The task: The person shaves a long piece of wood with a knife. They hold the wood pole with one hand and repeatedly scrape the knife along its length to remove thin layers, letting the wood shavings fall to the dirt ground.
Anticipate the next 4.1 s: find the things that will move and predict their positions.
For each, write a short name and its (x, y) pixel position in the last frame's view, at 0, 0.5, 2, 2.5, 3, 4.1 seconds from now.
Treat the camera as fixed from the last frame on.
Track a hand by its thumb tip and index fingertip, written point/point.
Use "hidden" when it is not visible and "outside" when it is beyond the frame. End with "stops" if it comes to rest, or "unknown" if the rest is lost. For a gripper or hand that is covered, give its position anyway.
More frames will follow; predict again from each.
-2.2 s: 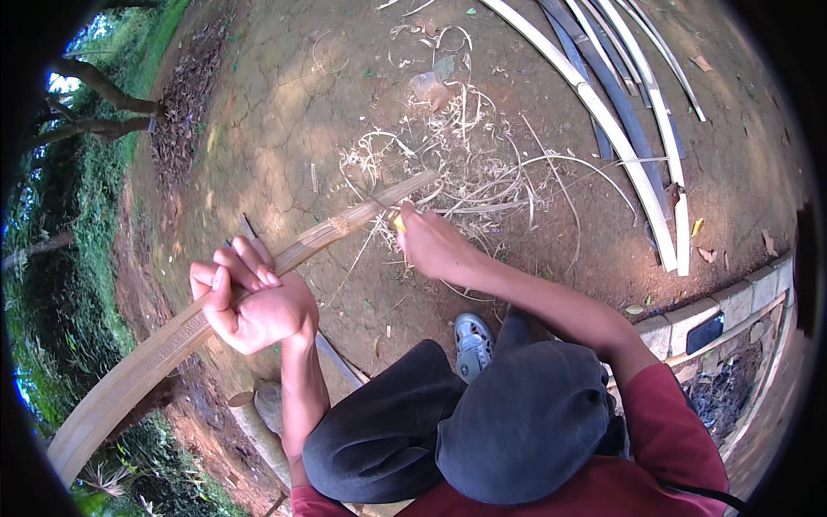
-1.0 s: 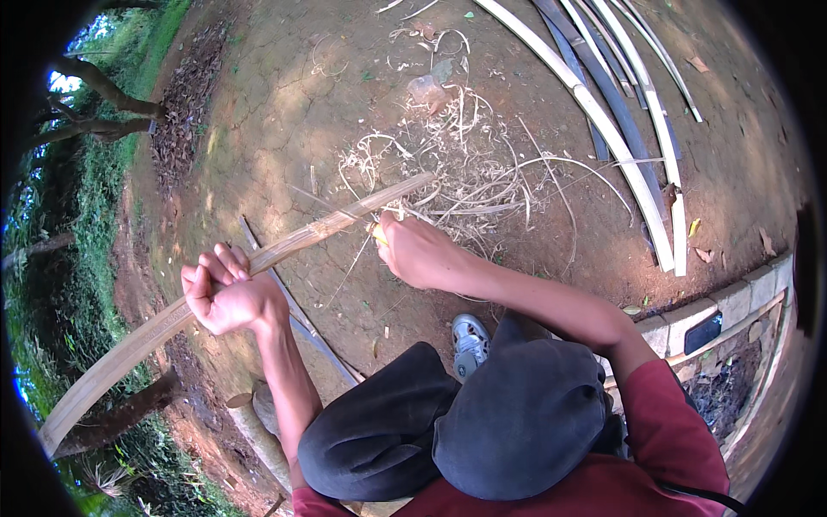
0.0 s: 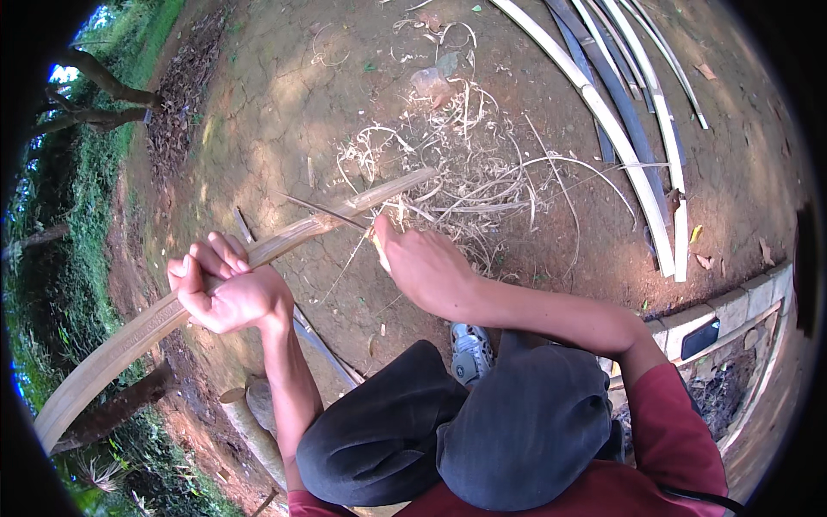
long tan bamboo strip: (262, 252) (277, 251) (279, 265) (265, 249) (273, 244) (267, 250)
knife with yellow handle: (363, 229) (377, 230) (416, 240) (427, 221) (426, 222) (421, 210)
left hand: (180, 262)/(202, 281) (193, 262)/(216, 282) (195, 291)/(215, 310) (177, 265)/(197, 286) (185, 259)/(201, 279) (182, 264)/(199, 285)
right hand: (405, 248)/(399, 233) (403, 256)/(411, 244) (431, 258)/(440, 239) (445, 238)/(446, 230) (437, 240)/(445, 231) (437, 228)/(439, 220)

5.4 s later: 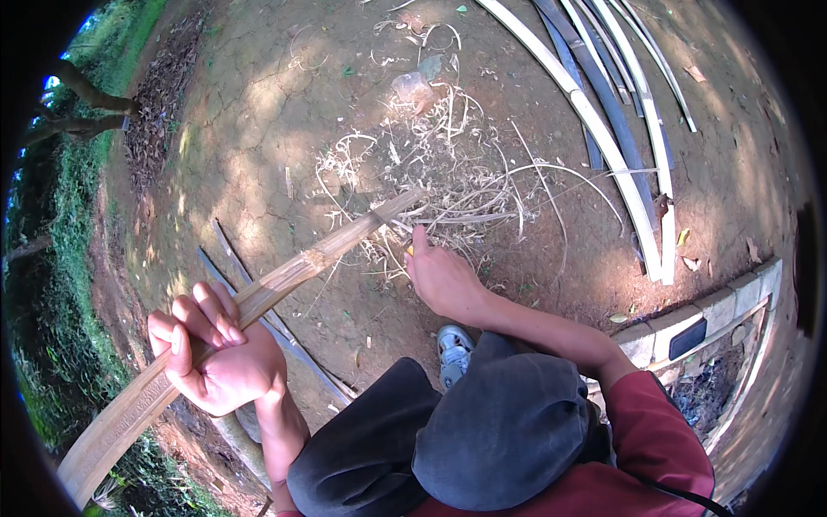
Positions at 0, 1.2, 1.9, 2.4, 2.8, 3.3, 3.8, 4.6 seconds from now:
long tan bamboo strip: (253, 301) (257, 299) (237, 304) (253, 297) (249, 305) (267, 313) (234, 304) (261, 318)
knife with yellow handle: (404, 240) (433, 211) (407, 260) (417, 237) (410, 220) (430, 223) (394, 234) (417, 230)
left hand: (171, 336)/(190, 351) (180, 317)/(197, 335) (144, 325)/(173, 344) (155, 316)/(184, 338) (156, 323)/(183, 343) (195, 339)/(207, 359) (154, 309)/(172, 331) (180, 342)/(200, 362)
right hand: (418, 259)/(425, 245) (442, 225)/(449, 217) (423, 281)/(426, 265) (430, 255)/(438, 246) (418, 236)/(426, 230) (440, 242)/(446, 233) (405, 250)/(411, 232) (429, 252)/(436, 240)

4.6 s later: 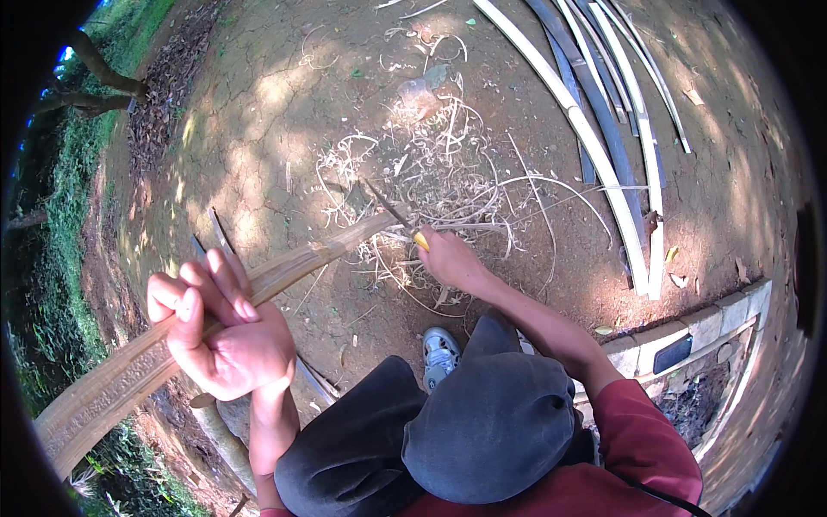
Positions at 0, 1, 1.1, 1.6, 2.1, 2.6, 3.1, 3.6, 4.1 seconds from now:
long tan bamboo strip: (264, 283) (243, 253) (244, 252) (227, 264) (236, 263) (213, 262) (235, 276) (236, 288) (233, 274)
left hand: (182, 296)/(197, 321) (159, 253)/(173, 280) (160, 254)/(174, 281) (142, 263)/(158, 284) (150, 269)/(168, 292) (141, 261)/(155, 285) (151, 288)/(168, 311) (159, 300)/(177, 321) (147, 287)/(169, 305)
right hand: (422, 252)/(430, 241) (432, 237)/(439, 230) (432, 238)/(439, 230) (414, 250)/(422, 242) (419, 246)/(427, 238) (406, 247)/(413, 235) (426, 252)/(427, 239) (418, 247)/(422, 232) (420, 236)/(430, 232)

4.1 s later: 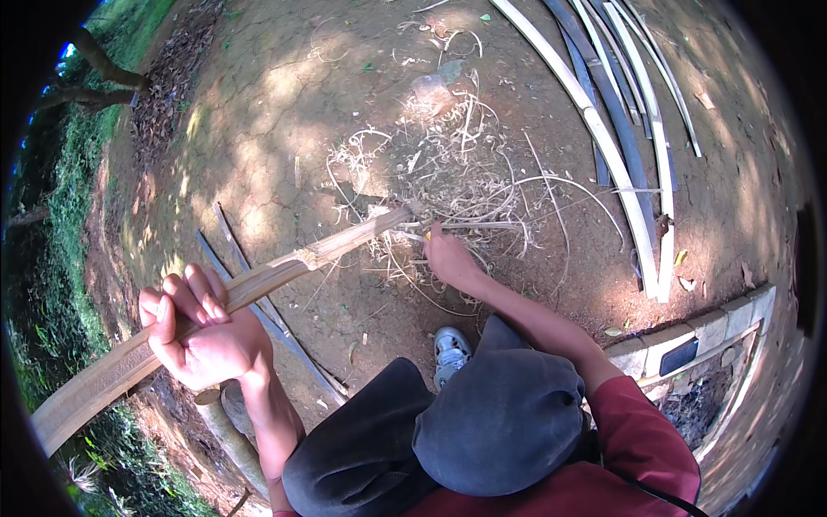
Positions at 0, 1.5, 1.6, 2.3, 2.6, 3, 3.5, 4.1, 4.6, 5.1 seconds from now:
knife with yellow handle: (424, 229) (428, 223) (415, 230) (416, 230) (423, 224) (425, 237) (440, 231) (436, 230) (428, 236) (442, 227)
left hand: (152, 308)/(177, 324) (169, 314)/(189, 333) (168, 316)/(189, 335) (156, 304)/(175, 321) (147, 298)/(168, 316) (148, 290)/(168, 317) (147, 280)/(167, 313) (143, 284)/(163, 306) (147, 293)/(166, 310) (152, 291)/(168, 309)
right hand: (428, 237)/(438, 232) (423, 243)/(431, 234) (419, 245)/(427, 236) (431, 236)/(438, 230) (429, 240)/(439, 230) (437, 249)/(440, 241) (446, 238)/(453, 234) (439, 238)/(446, 232) (436, 251)/(446, 246) (440, 238)/(449, 239)

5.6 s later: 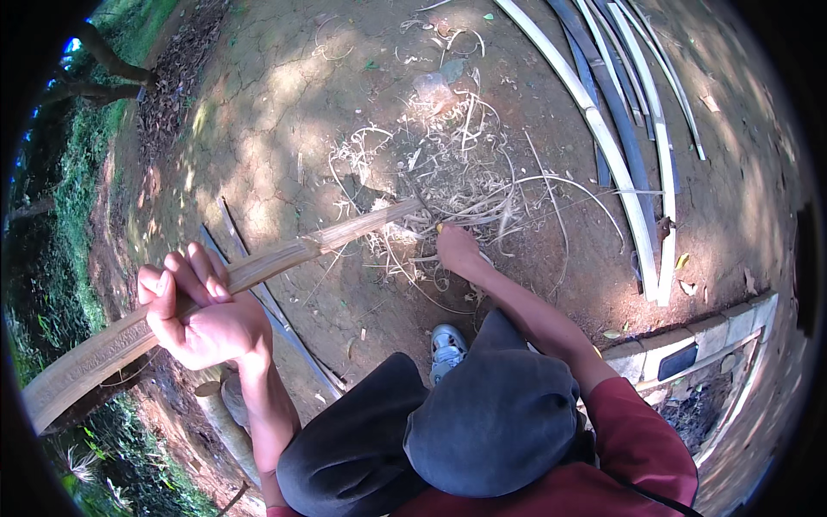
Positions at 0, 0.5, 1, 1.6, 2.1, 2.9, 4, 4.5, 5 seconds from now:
long tan bamboo strip: (243, 273) (244, 279) (241, 283) (253, 293) (239, 289) (98, 361) (159, 413) (157, 395) (165, 390)
knife with yellow handle: (435, 222) (436, 223) (428, 224) (408, 236) (357, 267) (342, 245) (339, 258) (326, 258) (313, 297)
left hand: (153, 276)/(173, 299) (159, 283)/(178, 307) (163, 295)/(177, 314) (174, 314)/(189, 334) (159, 296)/(179, 310) (36, 344)/(64, 355) (107, 431)/(134, 437) (104, 417)/(128, 422) (106, 417)/(136, 428)
right hand: (441, 233)/(447, 230) (443, 242)/(451, 233) (436, 239)/(441, 232) (415, 252)/(422, 238) (382, 288)/(380, 261) (375, 280)/(393, 247) (339, 281)/(356, 269) (333, 278)/(344, 257) (328, 311)/(340, 296)

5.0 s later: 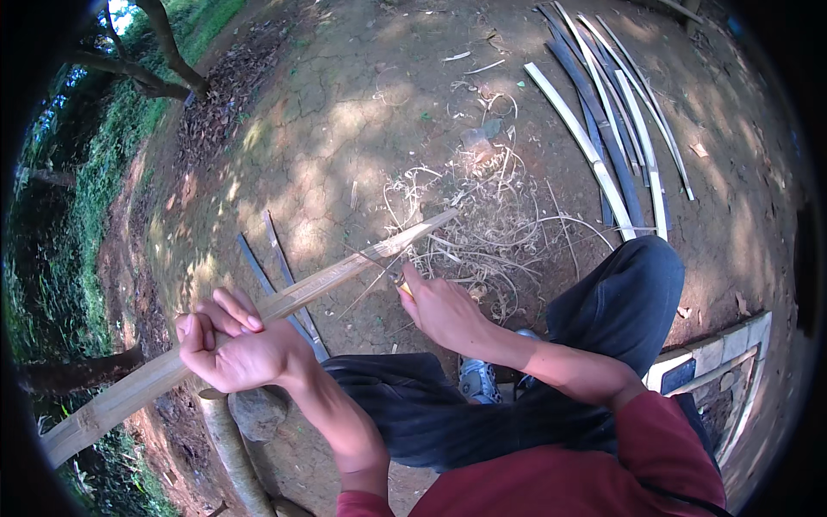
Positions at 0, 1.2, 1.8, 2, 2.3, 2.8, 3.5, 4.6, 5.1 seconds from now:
long tan bamboo strip: (271, 308) (279, 317) (288, 312) (281, 315) (280, 318) (284, 319) (282, 315) (272, 312) (280, 325)
knife with yellow handle: (395, 278) (405, 270) (434, 254) (412, 266) (429, 252) (427, 254) (458, 247) (354, 298) (365, 295)
left hand: (181, 322)/(213, 343) (181, 334)/(221, 353) (189, 332)/(225, 352) (186, 334)/(223, 353) (188, 337)/(225, 356) (193, 336)/(231, 355) (188, 328)/(225, 350) (186, 338)/(208, 357) (200, 355)/(220, 370)
right hand: (407, 290)/(417, 280) (417, 287)/(425, 273) (433, 273)/(441, 262) (425, 275)/(432, 261) (436, 268)/(444, 260) (441, 267)/(448, 259) (467, 250)/(475, 249) (376, 324)/(382, 305) (386, 317)/(399, 301)

